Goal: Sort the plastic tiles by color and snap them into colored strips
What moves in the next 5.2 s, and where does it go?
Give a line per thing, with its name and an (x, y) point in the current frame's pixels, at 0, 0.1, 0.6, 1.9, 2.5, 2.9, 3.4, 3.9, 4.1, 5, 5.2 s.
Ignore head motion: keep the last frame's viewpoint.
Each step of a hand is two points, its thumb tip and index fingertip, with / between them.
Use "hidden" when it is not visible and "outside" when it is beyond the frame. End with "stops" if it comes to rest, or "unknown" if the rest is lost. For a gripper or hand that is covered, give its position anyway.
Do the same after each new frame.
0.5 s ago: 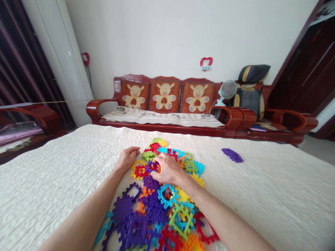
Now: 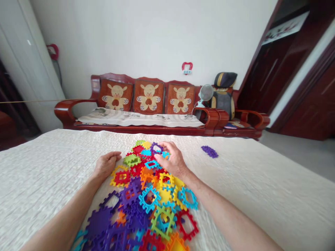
purple open-frame tile: (157, 149) (182, 147) (215, 155) stops
purple window tile: (130, 192) (130, 192) (130, 192) (130, 192) (130, 192) (131, 194) (132, 184) (180, 156) (216, 157) (220, 158) (220, 158)
right hand: (160, 156)/(161, 146) (183, 153)/(185, 145) (214, 157)/(218, 152) (209, 153)/(216, 146) (131, 206)/(126, 187) (129, 206)/(129, 187) (127, 191)/(127, 175) (181, 156)/(179, 152) (216, 153)/(215, 152) (217, 160)/(221, 153) (217, 160)/(221, 153)

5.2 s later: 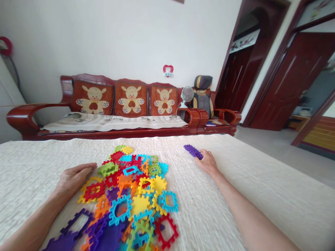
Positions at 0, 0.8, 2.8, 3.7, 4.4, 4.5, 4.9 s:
purple toothed tile: (113, 195) hidden (199, 156) stops
left hand: (90, 169)/(93, 167) (89, 168)/(95, 164) (90, 169)/(94, 167) (90, 169)/(94, 167) (87, 168)/(95, 164) (86, 172)/(95, 167) (73, 185)/(85, 177)
right hand: (196, 157)/(199, 150) (151, 169)/(148, 170) (196, 160)/(199, 152) (199, 160)/(202, 155) (166, 174)/(162, 170) (148, 191)/(143, 190) outside/(107, 235)

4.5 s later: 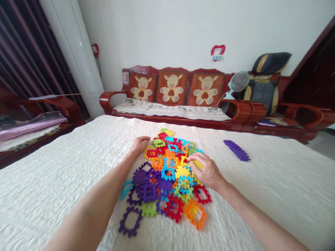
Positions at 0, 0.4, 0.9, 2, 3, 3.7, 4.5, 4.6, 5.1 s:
solid purple tile: (165, 185) (165, 185) (173, 164) (241, 155) (245, 158) stops
purple open-frame tile: (146, 168) (146, 168) (146, 168) (146, 168) (146, 168) (146, 168) (144, 167) (145, 166) (223, 167)
left hand: (146, 141)/(151, 139) (141, 146)/(146, 144) (140, 147)/(144, 146) (139, 149)/(141, 147) (139, 148)/(142, 148) (139, 147)/(143, 146) (135, 145)/(139, 142) stops
right hand: (192, 164)/(188, 162) (165, 186)/(165, 179) (184, 164)/(178, 161) (236, 159)/(242, 151) (244, 161)/(250, 155) (239, 155)/(243, 148) (146, 164)/(145, 164) (148, 161)/(147, 162) (233, 173)/(227, 168)

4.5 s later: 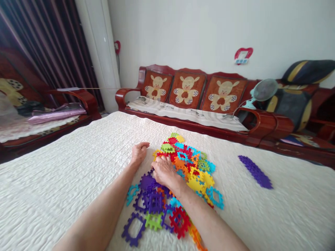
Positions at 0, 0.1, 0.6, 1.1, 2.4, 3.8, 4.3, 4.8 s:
purple open-frame tile: (152, 173) (153, 173) (236, 189) (237, 192) (276, 192) (269, 187) stops
right hand: (155, 171)/(153, 170) (157, 168)/(155, 168) (248, 197)/(242, 191) (241, 202)/(238, 188) (269, 191)/(275, 185) (197, 200)/(191, 184) (183, 182)/(177, 176) (162, 185)/(158, 181)

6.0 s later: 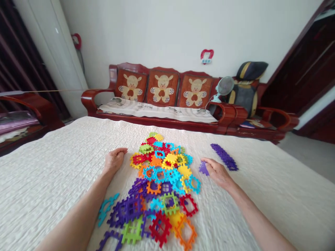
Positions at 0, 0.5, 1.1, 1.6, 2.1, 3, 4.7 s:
solid purple tile: (204, 168) (207, 170) (229, 163) (235, 168) stops
purple window tile: (166, 188) (166, 188) (166, 188) (166, 188) (166, 188) (168, 188) (207, 172)
right hand: (206, 163)/(198, 159) (203, 170)/(209, 167) (225, 166)/(229, 158) (233, 170)/(237, 162) (232, 170)/(236, 162) (169, 191)/(167, 186) (208, 177)/(205, 166)

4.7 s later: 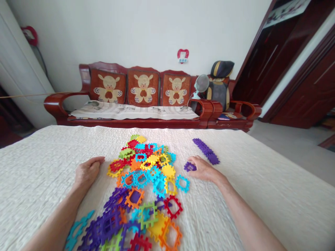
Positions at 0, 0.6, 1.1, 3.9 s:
purple window tile: (190, 167) (187, 163) (215, 161) hidden
right hand: (191, 172)/(187, 161) (187, 167)/(188, 158) (215, 164)/(217, 154) (208, 167)/(205, 154)

